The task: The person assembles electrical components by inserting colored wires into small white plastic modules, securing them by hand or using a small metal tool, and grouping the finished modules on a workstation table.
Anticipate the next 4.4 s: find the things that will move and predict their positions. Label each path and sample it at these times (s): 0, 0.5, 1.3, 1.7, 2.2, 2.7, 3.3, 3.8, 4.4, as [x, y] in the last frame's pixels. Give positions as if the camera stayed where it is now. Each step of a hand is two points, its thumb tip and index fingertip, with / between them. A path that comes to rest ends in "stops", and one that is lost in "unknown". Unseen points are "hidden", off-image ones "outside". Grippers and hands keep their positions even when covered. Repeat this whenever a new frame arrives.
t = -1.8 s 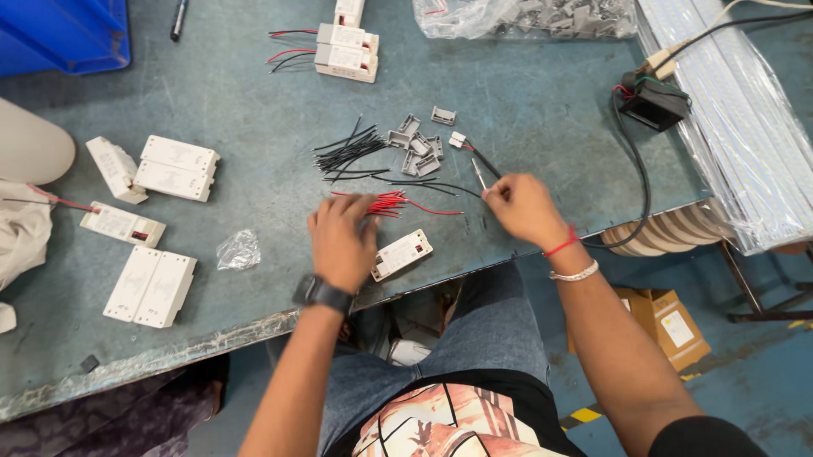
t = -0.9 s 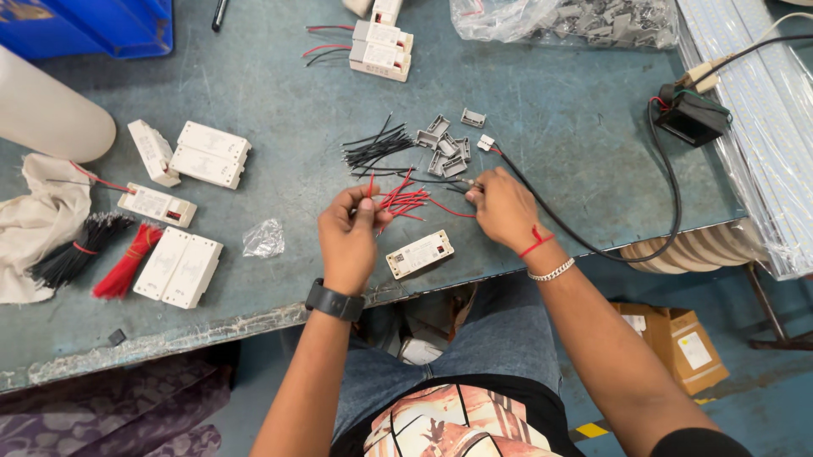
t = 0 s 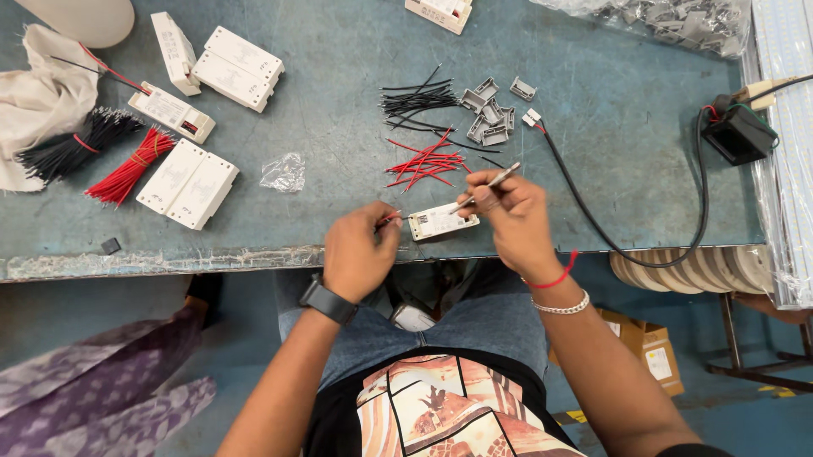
small metal tool: [486, 188] [442, 194] [427, 204] [440, 196] [432, 197] [431, 197] [423, 203] [541, 157] hidden
short red wire: [389, 220] [402, 224] hidden hidden hidden hidden hidden hidden [417, 221]
left hand: [396, 221]/[396, 214] [404, 226]/[400, 224] [412, 228]/[405, 225] [404, 217]/[402, 206] [398, 223]/[401, 220] [401, 225]/[404, 222] [407, 224]/[410, 220] [410, 220]/[413, 216] [400, 225]/[413, 218]
right hand: [478, 188]/[469, 183] [444, 202]/[443, 167] [432, 207]/[426, 189] [441, 201]/[441, 167] [435, 201]/[427, 171] [433, 202]/[426, 174] [436, 206]/[420, 186] [535, 176]/[543, 144] [491, 156]/[498, 134]

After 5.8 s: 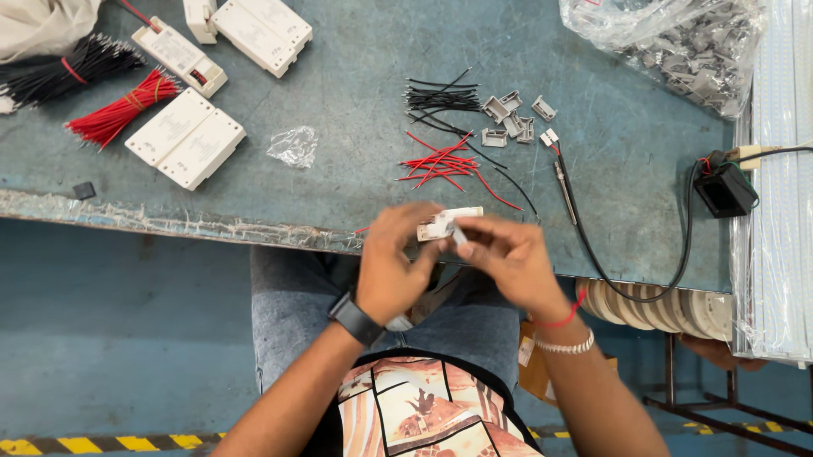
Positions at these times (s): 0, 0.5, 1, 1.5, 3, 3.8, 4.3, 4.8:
white plastic module: [450, 223] [437, 224] [424, 226] [444, 225] [497, 262] [523, 291] [521, 267] [474, 282]
grey plastic cap: [453, 230] [431, 226] [427, 227] [444, 223] [486, 264] [497, 296] hidden hidden
short red wire: [366, 230] hidden hidden hidden [477, 256] [508, 287] [498, 239] [491, 203]
short black wire: hidden hidden hidden hidden [466, 274] [481, 298] [491, 245] [500, 202]
left hand: [436, 245]/[439, 217] [409, 221]/[413, 223] [408, 222]/[411, 221] [435, 251]/[433, 207] [485, 290]/[483, 241] [484, 312]/[505, 269] [494, 269]/[480, 206] [470, 266]/[459, 229]
right hand: [460, 253]/[452, 223] [428, 242]/[424, 210] [428, 240]/[417, 216] [443, 239]/[440, 205] [501, 291]/[505, 234] [524, 316]/[498, 255] [499, 222]/[479, 194] [460, 218]/[453, 202]

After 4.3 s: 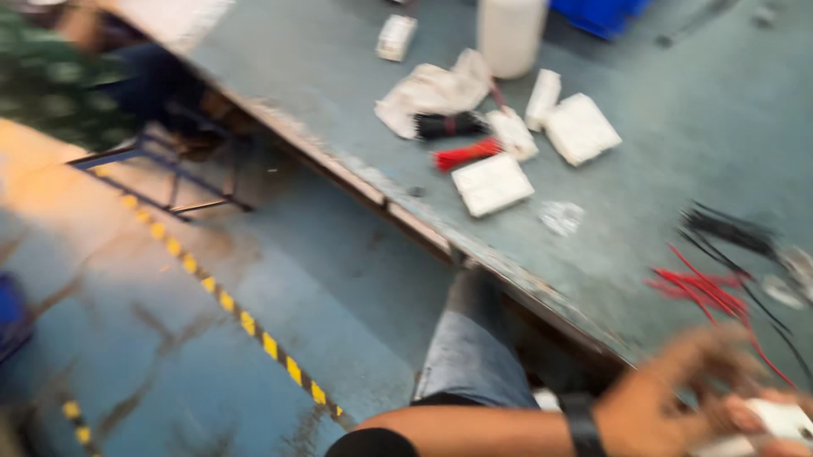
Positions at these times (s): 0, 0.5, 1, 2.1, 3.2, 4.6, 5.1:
white plastic module: [781, 421] [713, 406] [718, 399] [784, 173] outside hidden hidden
white plastic module: [592, 124] [592, 124] [592, 124] [592, 124] [737, 317] [701, 364] [702, 350]
white plastic module: [570, 135] [570, 135] [570, 135] [570, 135] [687, 330] [662, 349] [686, 371]
short red wire: [777, 364] [769, 338] [763, 317] [755, 131] [794, 65] hidden hidden
short black wire: [733, 394] [755, 361] [745, 331] hidden hidden hidden hidden
left hand: [735, 414]/[730, 350] [708, 393]/[707, 353] [727, 398]/[718, 359] [590, 270]/[587, 256] [590, 280]/[588, 262] [645, 408]/[636, 328] [634, 338]/[639, 319]
right hand: [737, 386]/[714, 350] [684, 359]/[675, 343] [636, 321]/[635, 306] [783, 203]/outside [773, 341]/[701, 309] [681, 368]/[719, 350] [681, 395]/[708, 325]

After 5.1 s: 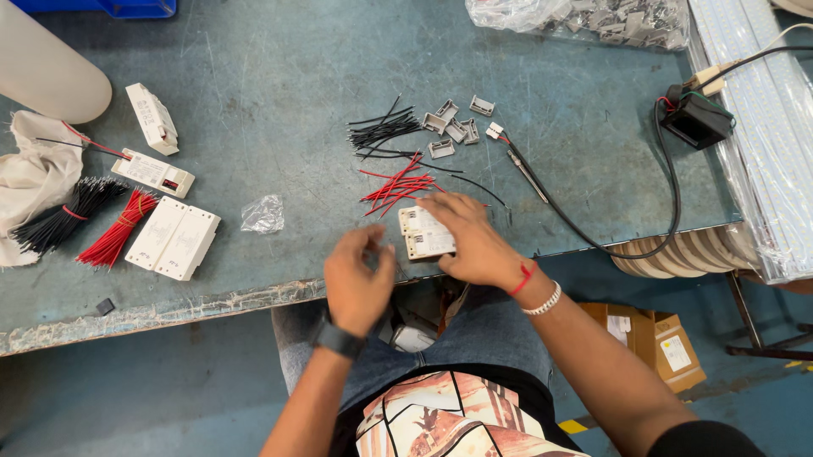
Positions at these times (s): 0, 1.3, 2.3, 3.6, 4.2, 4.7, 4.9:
small metal tool: [528, 176] [434, 187] [410, 208] [484, 203] [450, 215] [434, 227] [432, 228]
white plastic module: [429, 218] [413, 219] [409, 230] [419, 219] [419, 219] [413, 221] [412, 220]
white plastic module: [432, 242] [426, 241] [415, 252] [430, 244] stops
short red wire: hidden [378, 242] [365, 241] hidden [350, 246] stops
left hand: [387, 250]/[380, 232] [385, 243]/[378, 241] [386, 242]/[382, 239] [385, 184]/[394, 177] [398, 246]/[394, 243] [407, 258]/[400, 256] [410, 258]/[402, 257]
right hand: [445, 258]/[420, 198] [428, 188]/[429, 183] [408, 208]/[409, 195] [478, 201]/[489, 177] [447, 215]/[455, 188] [432, 228]/[434, 211] [428, 227]/[430, 213]

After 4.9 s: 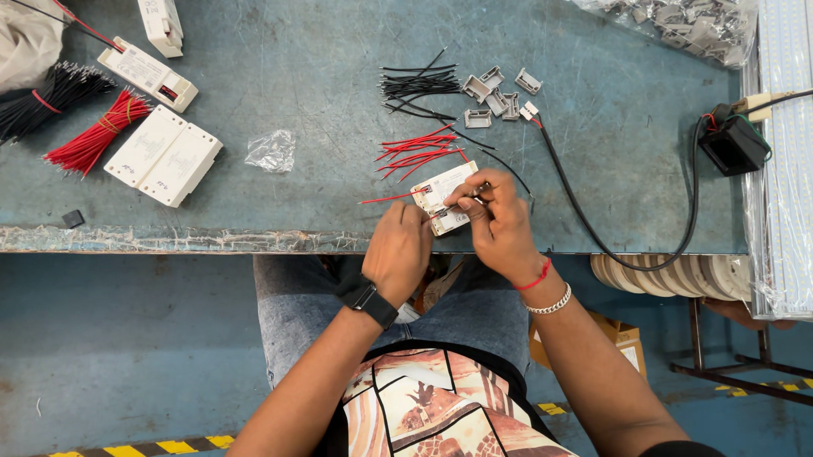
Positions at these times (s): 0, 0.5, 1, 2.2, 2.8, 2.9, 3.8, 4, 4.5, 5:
small metal tool: [467, 197] [462, 199] [549, 197] [484, 201] [473, 201] stops
white plastic module: [455, 213] [451, 217] [472, 208] [460, 215] stops
left hand: [431, 224]/[423, 221] [432, 221]/[428, 216] [427, 102]/[428, 99] [425, 231]/[424, 223] [427, 229]/[423, 224] [429, 229]/[424, 225] [439, 231]/[431, 222] [435, 227]/[429, 222] [434, 225]/[431, 220] [426, 225]/[422, 217]
right hand: [462, 195]/[470, 180] [455, 200]/[462, 189] [533, 198]/[552, 175] [476, 203]/[484, 182] [466, 201]/[472, 182] [466, 202]/[471, 183] [459, 205]/[466, 194] [457, 206]/[465, 195] [458, 205]/[463, 196] [462, 199]/[473, 191]

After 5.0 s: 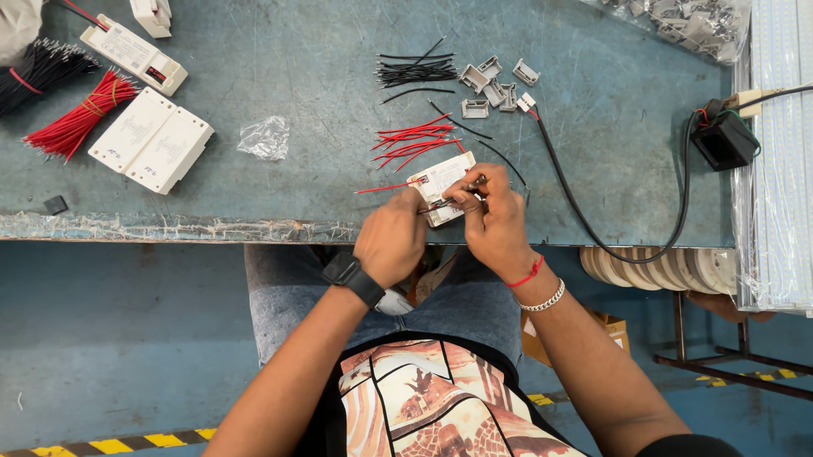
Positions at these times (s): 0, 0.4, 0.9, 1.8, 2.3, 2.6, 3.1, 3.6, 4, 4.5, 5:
small metal tool: [465, 190] [474, 169] [452, 156] [437, 162] [607, 143] [591, 131] stops
white plastic module: [442, 175] [442, 180] [437, 184] [428, 186] [444, 173] [438, 175] [444, 177] [453, 174] [448, 169] [450, 163] [443, 187]
grey plastic cap: hidden hidden hidden hidden hidden hidden hidden [499, 94] [514, 117] [501, 114] [459, 172]
left hand: [422, 214]/[418, 205] [408, 197]/[408, 193] [408, 193]/[406, 190] [415, 193]/[410, 188] [411, 179]/[406, 178] [401, 182]/[404, 180] [402, 180]/[411, 176] [417, 199]/[416, 179] [409, 181]/[415, 172] [413, 175]/[417, 167] [409, 185]/[404, 173]
right hand: [459, 187]/[470, 179] [464, 170]/[477, 154] [446, 160]/[449, 145] [436, 165]/[434, 155] [599, 136]/[620, 111] [521, 181]/[523, 147] [479, 163]/[486, 148] [482, 106]/[492, 85] [512, 114]/[515, 101] [510, 118]/[495, 100] [449, 189]/[440, 160]

